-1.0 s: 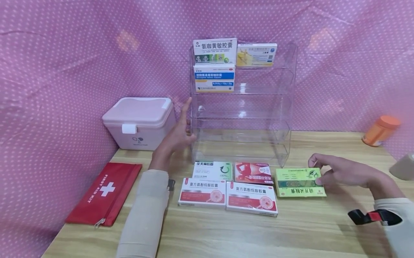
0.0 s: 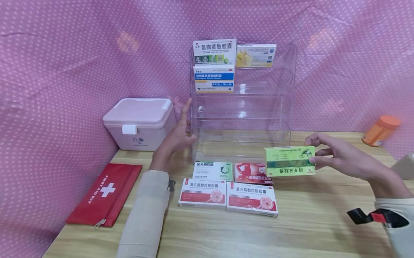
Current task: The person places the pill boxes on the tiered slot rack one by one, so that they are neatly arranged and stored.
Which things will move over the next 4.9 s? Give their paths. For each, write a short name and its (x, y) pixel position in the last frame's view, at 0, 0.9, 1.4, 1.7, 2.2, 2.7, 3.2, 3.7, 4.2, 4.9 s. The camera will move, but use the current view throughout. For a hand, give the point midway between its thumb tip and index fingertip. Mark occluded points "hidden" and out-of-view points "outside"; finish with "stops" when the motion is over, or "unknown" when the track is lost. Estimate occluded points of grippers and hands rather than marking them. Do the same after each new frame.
lime green pill box: (290, 162) (270, 80) (256, 73) (255, 73) (254, 78) stops
right hand: (305, 153) (288, 79) (272, 67) (270, 64) (268, 73) (271, 81) (270, 134) (268, 171) (265, 175) (266, 178)

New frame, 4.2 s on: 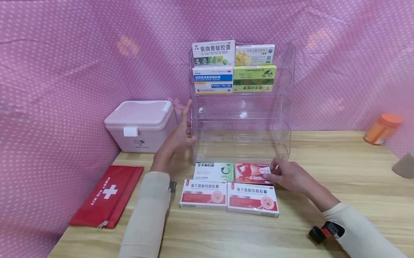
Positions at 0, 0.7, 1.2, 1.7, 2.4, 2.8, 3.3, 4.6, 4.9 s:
small red pill box: (254, 173) (260, 177) (261, 178) (260, 178) (258, 175) (257, 168) (255, 142) (239, 104) (229, 104)
right hand: (265, 175) (266, 178) (269, 178) (268, 176) (264, 168) (265, 160) (267, 136) (249, 99) (239, 100)

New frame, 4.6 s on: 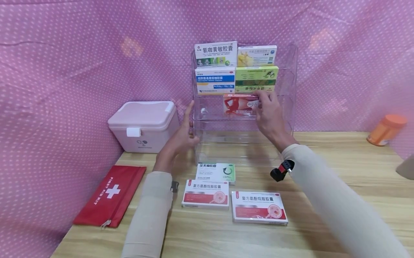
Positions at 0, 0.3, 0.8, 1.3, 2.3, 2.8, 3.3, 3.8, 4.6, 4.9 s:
small red pill box: (241, 105) (232, 105) (214, 106) stops
white and red pill box: (259, 207) (259, 207) (259, 207) (259, 207) (259, 207) (259, 208) (258, 209) (258, 210) (255, 191) (254, 189)
right hand: (251, 100) (241, 100) (223, 103) (232, 105) (261, 179) (263, 205) (263, 208) (262, 206) (260, 182) (259, 179)

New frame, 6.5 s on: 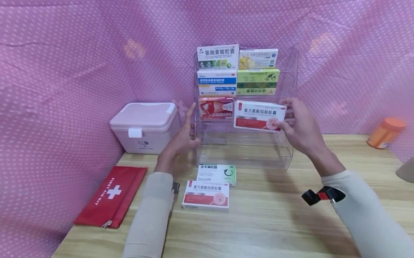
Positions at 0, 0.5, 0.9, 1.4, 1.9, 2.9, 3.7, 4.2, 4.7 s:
white and red pill box: (259, 116) (257, 101) (255, 107) stops
white and green pill box: (217, 174) (217, 174) (217, 174) (217, 174) (217, 174) (216, 174) (238, 181) (239, 183) (240, 184)
right hand: (274, 114) (267, 94) (266, 101) (265, 101) (270, 114) (229, 174) (249, 178) stops

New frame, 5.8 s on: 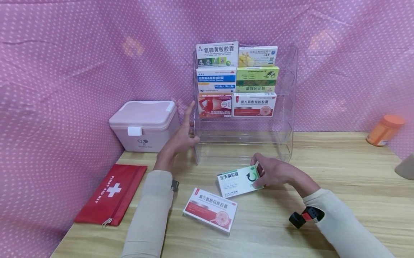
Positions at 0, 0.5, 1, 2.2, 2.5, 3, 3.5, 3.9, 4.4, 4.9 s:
white and green pill box: (239, 181) (235, 173) (247, 131) (216, 130) stops
right hand: (249, 176) (246, 164) (262, 130) (230, 128) (231, 128) (232, 136) (241, 167) (239, 189) (225, 201) (224, 208)

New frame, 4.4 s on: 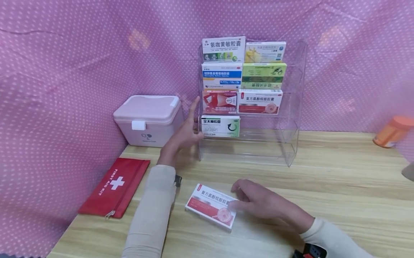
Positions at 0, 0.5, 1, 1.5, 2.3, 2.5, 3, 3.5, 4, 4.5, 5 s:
white and red pill box: (212, 206) (214, 205) (230, 189) (230, 188) (238, 166) (252, 143) (266, 114) (275, 113) (265, 126) (260, 126) (260, 126)
right hand: (227, 198) (226, 205) (240, 190) (238, 192) (250, 157) (267, 138) (282, 110) (291, 109) (280, 120) (271, 124) (273, 123)

